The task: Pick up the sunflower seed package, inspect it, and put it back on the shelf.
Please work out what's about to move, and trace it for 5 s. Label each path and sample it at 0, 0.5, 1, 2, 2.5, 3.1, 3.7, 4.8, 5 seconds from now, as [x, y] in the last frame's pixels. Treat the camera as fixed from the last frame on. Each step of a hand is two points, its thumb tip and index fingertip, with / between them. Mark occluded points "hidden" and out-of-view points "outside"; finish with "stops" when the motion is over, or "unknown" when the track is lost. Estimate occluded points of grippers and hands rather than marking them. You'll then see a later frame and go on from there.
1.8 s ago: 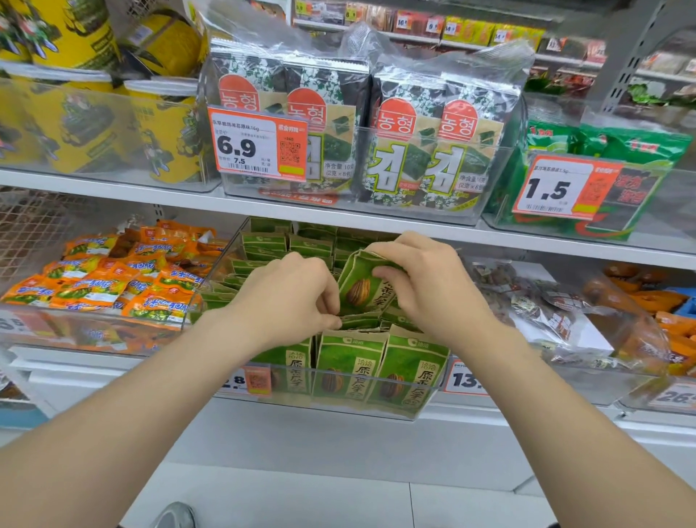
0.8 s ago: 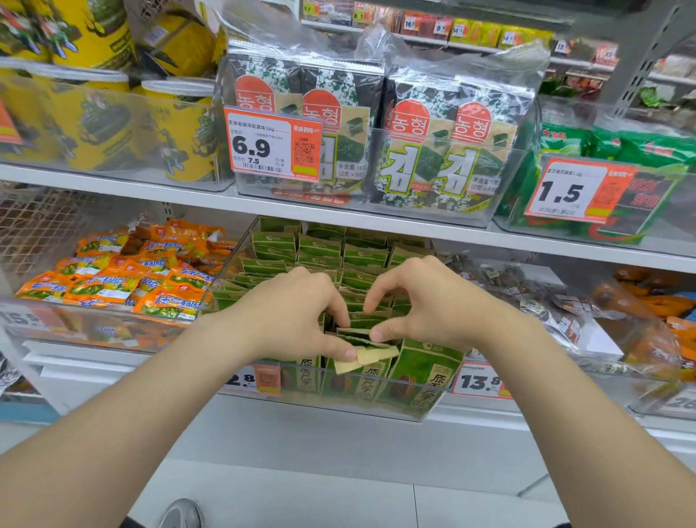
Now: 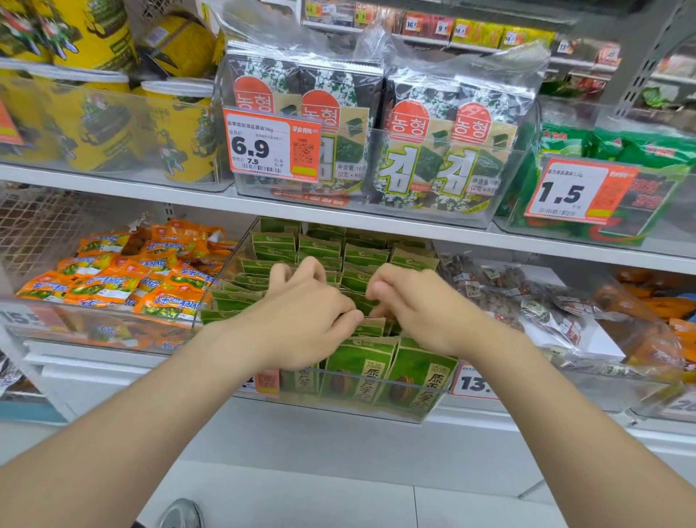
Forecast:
green sunflower seed packet: hidden [358, 305] [404, 260] [380, 290] [370, 277] [389, 249] [382, 236] [363, 232] [368, 242]
left hand: [357, 311]/[327, 339] [358, 326]/[340, 355] [353, 311]/[349, 329] [393, 237]/[390, 238] [362, 221]/[372, 231] [389, 278]/[377, 245] [370, 267]/[368, 232] [374, 272]/[378, 245] [369, 266]/[377, 240]
right hand: [374, 286]/[371, 298] [367, 298]/[368, 295] [444, 228]/[449, 228] [414, 239]/[396, 251] [374, 264]/[384, 264] [410, 251]/[400, 286] [389, 267]/[383, 301] [402, 273]/[400, 261] [401, 274]/[406, 265]

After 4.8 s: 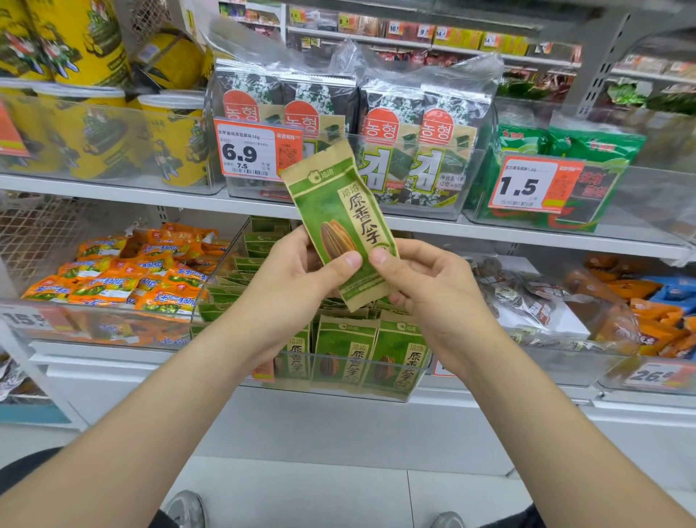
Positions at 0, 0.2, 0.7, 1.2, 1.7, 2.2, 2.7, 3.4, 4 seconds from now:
green sunflower seed packet: [343, 225] [347, 234] [373, 247] [358, 221] [360, 233] [376, 260] [374, 277] [382, 287] [401, 249]
left hand: [353, 260]/[357, 237] [348, 255]/[356, 233] [350, 260]/[378, 253] [342, 240]/[368, 239] [350, 288]/[365, 230] [358, 259]/[366, 227] [356, 250]/[356, 255] [366, 262]/[383, 253] [342, 261]/[348, 247]
right hand: [376, 259]/[377, 250] [377, 262]/[383, 254] [399, 249]/[376, 252] [357, 273]/[374, 241] [373, 280]/[372, 252] [367, 275]/[371, 232] [384, 244]/[359, 238] [382, 254]/[393, 240] [400, 248]/[405, 229]

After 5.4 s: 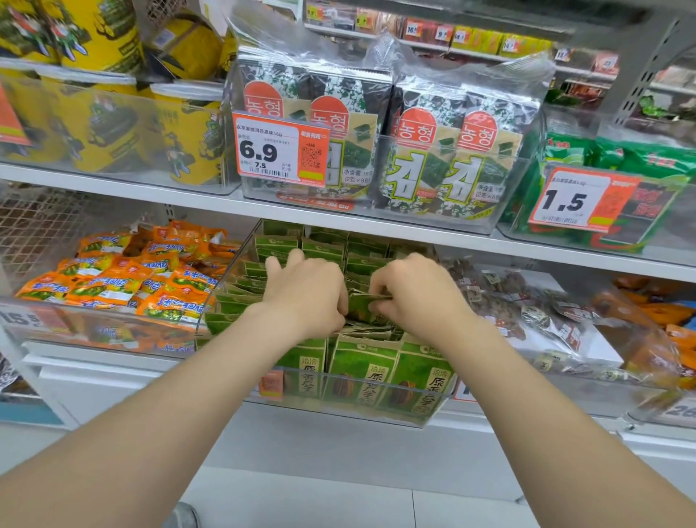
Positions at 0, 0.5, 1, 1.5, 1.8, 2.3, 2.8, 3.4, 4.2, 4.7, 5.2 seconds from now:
green sunflower seed packet: hidden hidden hidden hidden [360, 283] [371, 285] [439, 278] [382, 293] [388, 233] [389, 242] [392, 250]
left hand: [343, 313]/[341, 315] [370, 319]/[347, 312] [354, 291]/[350, 296] [354, 300]/[347, 322] [350, 307]/[355, 324] [347, 306]/[346, 323] [340, 250]/[356, 249] [415, 249]/[389, 248] [389, 231]/[374, 227] [389, 283]/[379, 219] [380, 260]/[355, 211]
right hand: [369, 299]/[374, 293] [359, 300]/[356, 298] [396, 289]/[374, 298] [395, 288]/[377, 300] [364, 304]/[361, 286] [386, 266]/[386, 262] [491, 223]/[490, 220] [419, 241]/[400, 238] [392, 270]/[393, 298] [395, 277]/[385, 298] [414, 283]/[426, 263]

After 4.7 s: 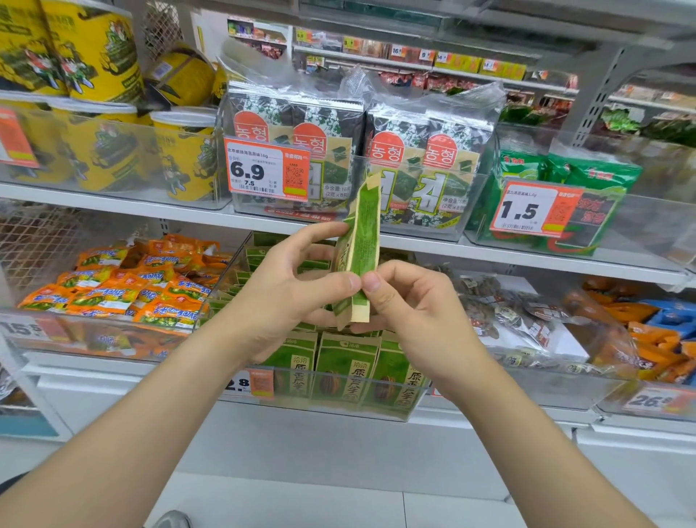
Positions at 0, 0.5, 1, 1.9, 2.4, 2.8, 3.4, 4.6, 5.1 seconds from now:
green sunflower seed packet: [360, 248] [365, 256] [366, 256] [345, 282] [374, 291] [374, 299] [393, 264] [379, 281] [374, 301]
left hand: [360, 284]/[353, 229] [354, 264]/[333, 222] [343, 290]/[370, 248] [344, 247]/[341, 274] [350, 276]/[364, 284] [359, 269]/[356, 270] [352, 286]/[369, 271] [347, 318]/[335, 330] [345, 316]/[329, 339]
right hand: [366, 279]/[358, 297] [384, 284]/[395, 266] [397, 287]/[396, 252] [354, 319]/[361, 262] [386, 258]/[367, 262] [373, 271]/[377, 276] [403, 255]/[437, 239] [394, 284]/[388, 272] [389, 300]/[379, 292]

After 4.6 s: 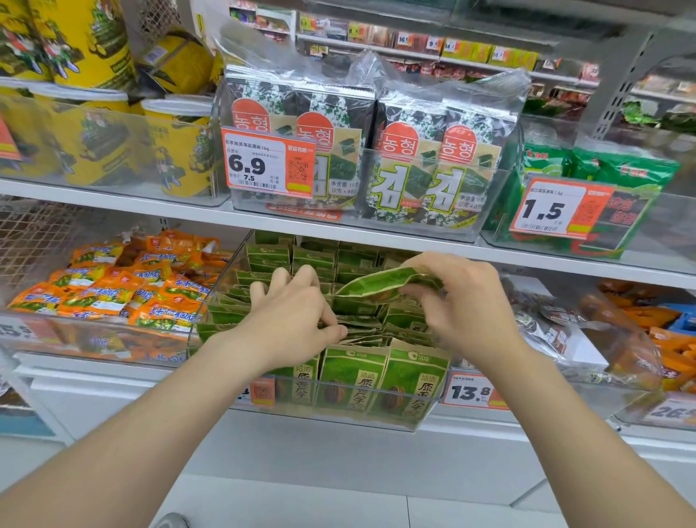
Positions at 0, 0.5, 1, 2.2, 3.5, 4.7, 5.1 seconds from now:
green sunflower seed packet: [388, 285] [382, 306] [353, 316] hidden hidden hidden hidden
green sunflower seed packet: hidden hidden hidden hidden [422, 265] [388, 285] [373, 254]
left hand: [354, 324]/[340, 336] [351, 322]/[334, 345] [350, 324]/[331, 349] [350, 311]/[336, 305] [299, 277]/[326, 277] [392, 250]/[396, 256] [368, 241]/[369, 244]
right hand: [404, 288]/[399, 276] [399, 305]/[389, 297] [357, 300]/[358, 292] [356, 319]/[361, 332] [469, 228]/[473, 225] [417, 240]/[402, 254] [371, 289]/[394, 297]

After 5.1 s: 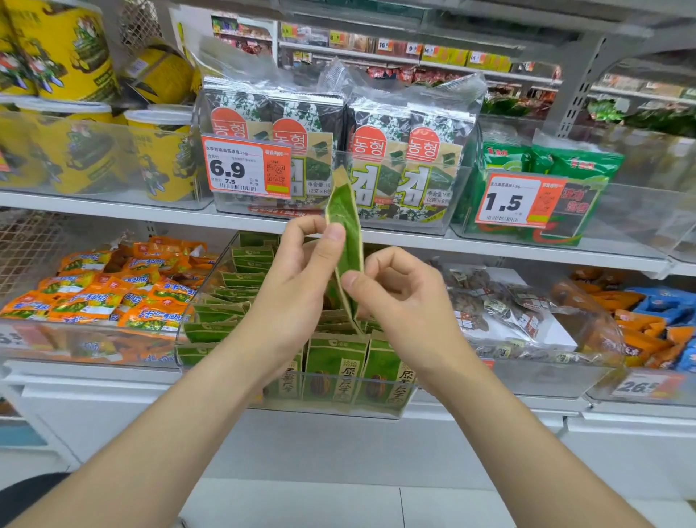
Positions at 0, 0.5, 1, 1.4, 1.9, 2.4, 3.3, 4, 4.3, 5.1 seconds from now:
green sunflower seed packet: [345, 246] [363, 241] [373, 247] [355, 237] [358, 241] [344, 277] [336, 331] [375, 277] [372, 259] [342, 306]
left hand: [338, 233]/[342, 238] [350, 285]/[351, 237] [362, 317]/[373, 265] [331, 272]/[358, 257] [380, 303]/[350, 285] [350, 260]/[324, 263] [347, 267]/[341, 288] [330, 270]/[345, 282] [298, 277]/[306, 279] [332, 320]/[321, 315]
right hand: [345, 279]/[366, 285] [369, 257]/[363, 286] [353, 276]/[394, 246] [386, 255]/[364, 244] [385, 259]/[377, 259] [356, 283]/[358, 289] [351, 283]/[350, 249] [393, 273]/[397, 248] [387, 263]/[389, 249] [340, 320]/[340, 287]

